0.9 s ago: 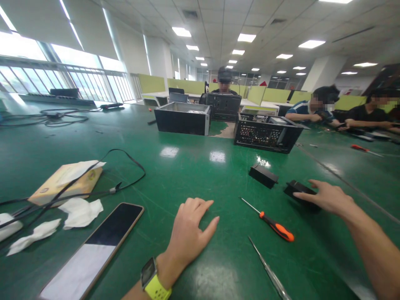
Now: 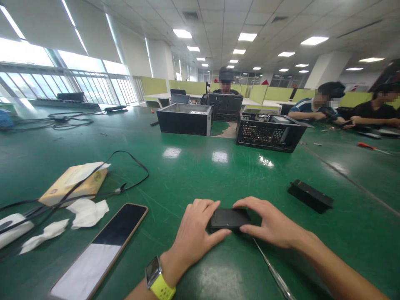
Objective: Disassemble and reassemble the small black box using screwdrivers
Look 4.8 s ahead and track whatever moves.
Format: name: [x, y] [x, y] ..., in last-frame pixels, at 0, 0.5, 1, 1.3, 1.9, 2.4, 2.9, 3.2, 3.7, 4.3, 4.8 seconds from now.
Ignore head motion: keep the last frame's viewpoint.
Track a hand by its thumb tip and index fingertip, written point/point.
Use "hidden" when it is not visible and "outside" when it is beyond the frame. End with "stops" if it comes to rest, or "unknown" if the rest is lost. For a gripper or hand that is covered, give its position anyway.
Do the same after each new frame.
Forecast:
orange and black screwdriver: [278, 224] [277, 224] [281, 223] [281, 223] [281, 222] [281, 222] [275, 204] [285, 195] [279, 194] [279, 196] [277, 198]
left hand: [226, 231]/[220, 204] [227, 227]/[222, 212] [227, 229]/[223, 211] [226, 226]/[223, 212] [225, 226]/[223, 213] [224, 227]/[223, 213] [224, 226]/[222, 213] [226, 229]/[224, 215] stops
right hand: [244, 225]/[237, 206] [269, 217]/[283, 220] [278, 224]/[283, 225] [278, 224]/[283, 224] [279, 226]/[284, 223] [280, 225]/[282, 223] [270, 205]/[271, 210] [282, 195]/[283, 191] [280, 193]/[282, 191] [284, 195]/[284, 195] [278, 201]/[274, 194]

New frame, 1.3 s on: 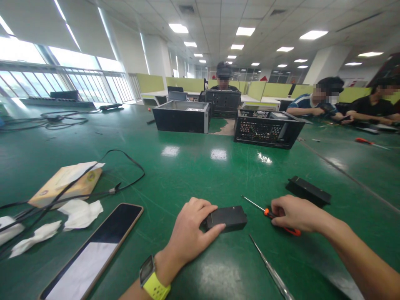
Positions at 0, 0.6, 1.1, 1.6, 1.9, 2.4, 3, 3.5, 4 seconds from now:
orange and black screwdriver: [279, 221] [279, 219] [279, 219] [272, 202] [281, 193] [275, 192] [275, 194] [273, 196] [270, 209]
left hand: [222, 225]/[219, 211] [222, 225]/[219, 212] [221, 226]/[219, 212] [221, 225]/[219, 211] [222, 228]/[220, 214] [222, 231]/[222, 216] stops
right hand: [276, 221]/[280, 221] [277, 223]/[281, 220] [278, 222]/[280, 220] [267, 202]/[268, 208] [279, 193]/[280, 188] [277, 191]/[279, 189] [280, 193]/[280, 193] [274, 199]/[271, 192] [266, 199]/[270, 207]

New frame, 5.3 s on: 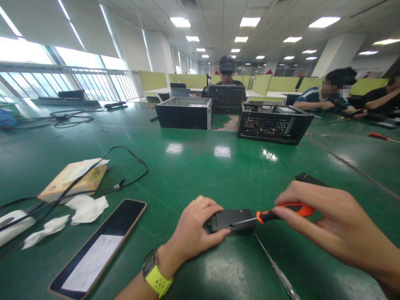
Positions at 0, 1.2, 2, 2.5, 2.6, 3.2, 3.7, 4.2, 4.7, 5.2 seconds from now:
clear-handled tester screwdriver: [278, 271] [278, 271] [278, 271] [276, 270] [273, 271] [282, 259] [288, 256] [285, 241] [282, 229] [269, 238]
right hand: [278, 213]/[279, 215] [281, 221]/[280, 207] [279, 231]/[286, 228] [290, 290]/outside [287, 289]/outside [289, 276]/[307, 288] [293, 269]/[316, 286] [295, 248]/[293, 254] [290, 230]/[282, 235] [274, 247]/[269, 248]

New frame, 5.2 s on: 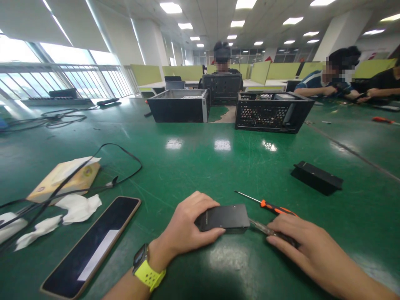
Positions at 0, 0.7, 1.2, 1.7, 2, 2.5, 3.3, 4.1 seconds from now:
small black box: [225, 218] [221, 219] [221, 216] [220, 219] [222, 220] [217, 217] [269, 164] [271, 162]
clear-handled tester screwdriver: [265, 229] [255, 222] [251, 224] [264, 236] stops
left hand: [223, 230]/[222, 209] [223, 230]/[221, 211] [224, 232]/[221, 212] [222, 231]/[220, 211] [223, 231]/[221, 211] [221, 225]/[215, 194] [207, 204]/[206, 188] [207, 204]/[208, 191]
right hand: [271, 238]/[266, 238] [267, 229]/[256, 222] [263, 231]/[253, 223] [273, 236]/[264, 235] [266, 237]/[259, 225] [235, 221]/[234, 208] [269, 171]/[266, 164] [268, 169]/[265, 159]

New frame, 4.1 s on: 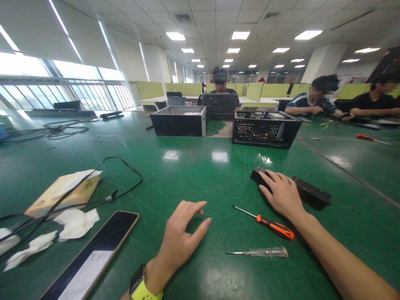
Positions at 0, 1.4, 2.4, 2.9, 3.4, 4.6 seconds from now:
small black box: [311, 193] [293, 190] [232, 227] stops
orange and black screwdriver: [271, 225] [271, 225] [279, 185] [282, 196] [282, 196] [276, 209]
left hand: [206, 219]/[207, 206] [211, 224]/[213, 209] [223, 234]/[220, 220] stops
right hand: [264, 184]/[260, 174] [292, 200]/[286, 191] [281, 184]/[277, 187] [281, 190]/[284, 199] [279, 191]/[283, 199] [277, 197]/[285, 215]

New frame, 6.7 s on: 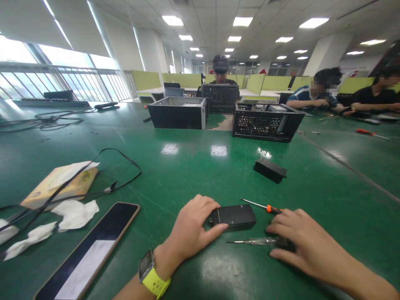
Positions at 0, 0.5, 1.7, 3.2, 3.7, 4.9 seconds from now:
small black box: [233, 217] [234, 217] [236, 218] [314, 185] stops
small black box: [270, 170] [270, 170] [270, 170] [270, 170] [269, 169] [222, 222]
clear-handled tester screwdriver: [262, 242] [286, 232] [269, 274] [265, 269] stops
left hand: [226, 225]/[221, 211] [226, 224]/[221, 211] [228, 227]/[223, 210] [220, 215]/[218, 203] [216, 212]/[215, 203] [223, 227]/[223, 210]
right hand: [273, 246]/[270, 237] [298, 240]/[299, 244] [290, 294]/[299, 299] [321, 186]/[332, 185] [271, 172]/[278, 167] [284, 197]/[276, 208]

